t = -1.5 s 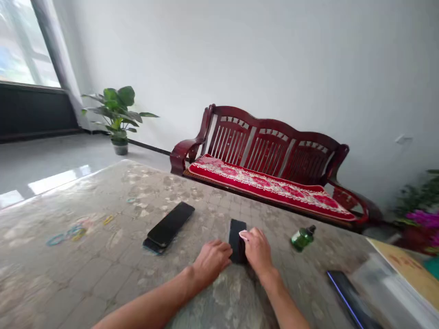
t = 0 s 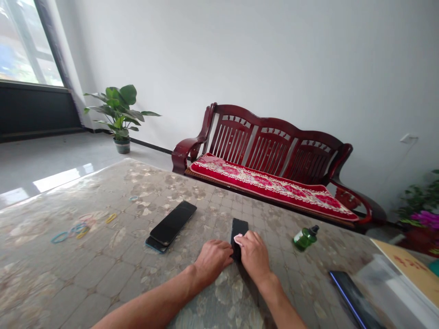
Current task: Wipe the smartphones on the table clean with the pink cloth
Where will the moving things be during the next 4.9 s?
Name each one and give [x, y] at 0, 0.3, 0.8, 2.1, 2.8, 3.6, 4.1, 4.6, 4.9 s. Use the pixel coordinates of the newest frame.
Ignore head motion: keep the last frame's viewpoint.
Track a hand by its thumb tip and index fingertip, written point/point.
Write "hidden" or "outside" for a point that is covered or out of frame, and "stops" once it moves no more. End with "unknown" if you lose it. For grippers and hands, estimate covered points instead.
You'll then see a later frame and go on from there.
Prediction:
black smartphone: [238, 239] [238, 239] [239, 240] [239, 240] [240, 239] [240, 241] [238, 240] [231, 250] [230, 254]
small pink cloth: [238, 239] [239, 241] [246, 240] [238, 251] [247, 250] [249, 254] [249, 253] [251, 250] [251, 248]
left hand: [231, 260]/[231, 259] [231, 259]/[231, 259] [231, 259]/[231, 258] [230, 259]/[229, 259] [230, 259]/[230, 261] [223, 243]/[232, 246] [225, 233]/[249, 233] [213, 248]/[227, 232] [213, 261]/[223, 240]
right hand: [242, 238]/[235, 241] [243, 240]/[236, 245] [251, 241]/[243, 242] [242, 249]/[235, 256] [250, 251]/[243, 253] [253, 255]/[245, 257] [252, 255]/[246, 258] [254, 251]/[247, 250] [254, 249]/[247, 250]

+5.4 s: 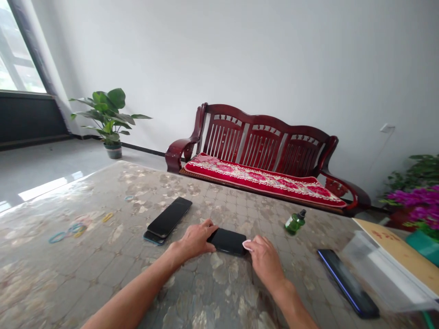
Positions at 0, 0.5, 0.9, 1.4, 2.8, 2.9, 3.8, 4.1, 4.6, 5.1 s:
small pink cloth: [247, 244] [248, 242] [247, 242] [248, 239] [234, 229] [240, 228] [226, 230] [235, 231] [240, 234] [244, 238]
left hand: [212, 249]/[218, 231] [216, 247]/[219, 230] [209, 242]/[214, 238] [208, 241]/[210, 245] [210, 239]/[210, 245] stops
right hand: [251, 245]/[243, 249] [252, 242]/[244, 244] [252, 243]/[243, 245] [251, 240]/[244, 240] [237, 230]/[231, 230] [243, 230]/[237, 229] [230, 232]/[224, 232] [239, 233]/[233, 232] [244, 236]/[238, 235] [248, 240]/[240, 239]

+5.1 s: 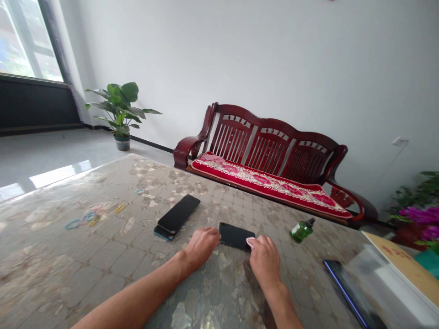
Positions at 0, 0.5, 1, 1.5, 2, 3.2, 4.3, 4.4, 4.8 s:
small pink cloth: [250, 241] [253, 245] [245, 246] [240, 244] [230, 240] [250, 225] [244, 230] stops
left hand: [219, 241]/[217, 244] [219, 240]/[217, 245] [219, 240]/[218, 244] [218, 240]/[217, 245] [218, 240]/[217, 245] [229, 248]/[230, 251] stops
right hand: [255, 244]/[247, 241] [258, 247]/[248, 244] [249, 246]/[240, 248] [246, 245]/[237, 247] [235, 241]/[228, 244] [251, 227]/[247, 227] [245, 232]/[241, 232] stops

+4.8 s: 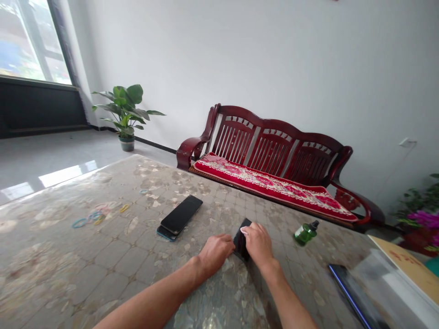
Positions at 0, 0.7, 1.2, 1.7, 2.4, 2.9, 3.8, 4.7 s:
small pink cloth: [244, 229] [238, 244] [245, 254] [243, 251] [244, 240] [242, 240] [243, 228] [252, 249]
left hand: [232, 249]/[230, 255] [232, 248]/[231, 253] [233, 248]/[231, 254] [233, 248]/[231, 254] [232, 248]/[231, 254] [232, 248]/[230, 254] [242, 261]/[242, 265] [227, 244]/[232, 228]
right hand: [246, 232]/[242, 233] [243, 244]/[237, 249] [249, 253]/[241, 258] [248, 252]/[240, 255] [248, 241]/[241, 241] [246, 240]/[239, 241] [242, 228]/[238, 228] [255, 258]/[247, 249]

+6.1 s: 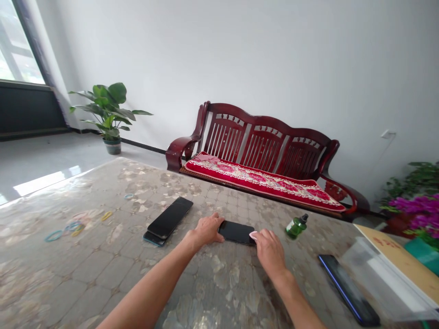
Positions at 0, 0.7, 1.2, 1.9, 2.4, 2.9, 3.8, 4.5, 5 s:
small pink cloth: [253, 235] [247, 238] [246, 236] [235, 231] [234, 227] [235, 225] [245, 234] [247, 234] [240, 239]
right hand: [258, 238]/[251, 237] [250, 240]/[244, 240] [249, 238]/[244, 237] [238, 232]/[234, 232] [237, 229]/[232, 229] [237, 227]/[233, 227] [249, 236]/[243, 233] [251, 237]/[244, 235] [243, 240]/[237, 241]

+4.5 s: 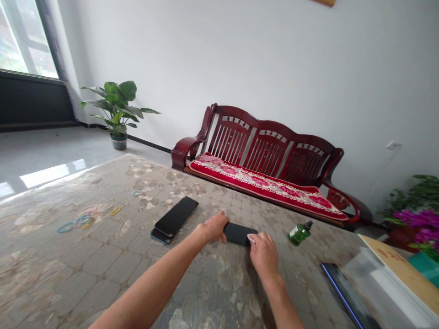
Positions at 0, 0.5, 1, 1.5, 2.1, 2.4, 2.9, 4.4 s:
black smartphone: [240, 235] [241, 234] [241, 234] [244, 238] [243, 240] [241, 240] [243, 239] [254, 240]
small pink cloth: [251, 238] [244, 242] [244, 243] [263, 235] [258, 232] [249, 230] [257, 230] [269, 236]
left hand: [223, 244]/[226, 227] [221, 243]/[229, 222] [226, 231]/[229, 225] [230, 233]/[231, 234] [231, 237]/[232, 237] [231, 236]/[232, 235] [231, 236]/[232, 235] [246, 238]/[242, 240]
right hand: [254, 240]/[248, 238] [247, 243]/[241, 244] [247, 245]/[241, 245] [267, 239]/[261, 233] [262, 235]/[255, 233] [253, 233]/[245, 232] [262, 234]/[254, 231] [271, 240]/[264, 235]

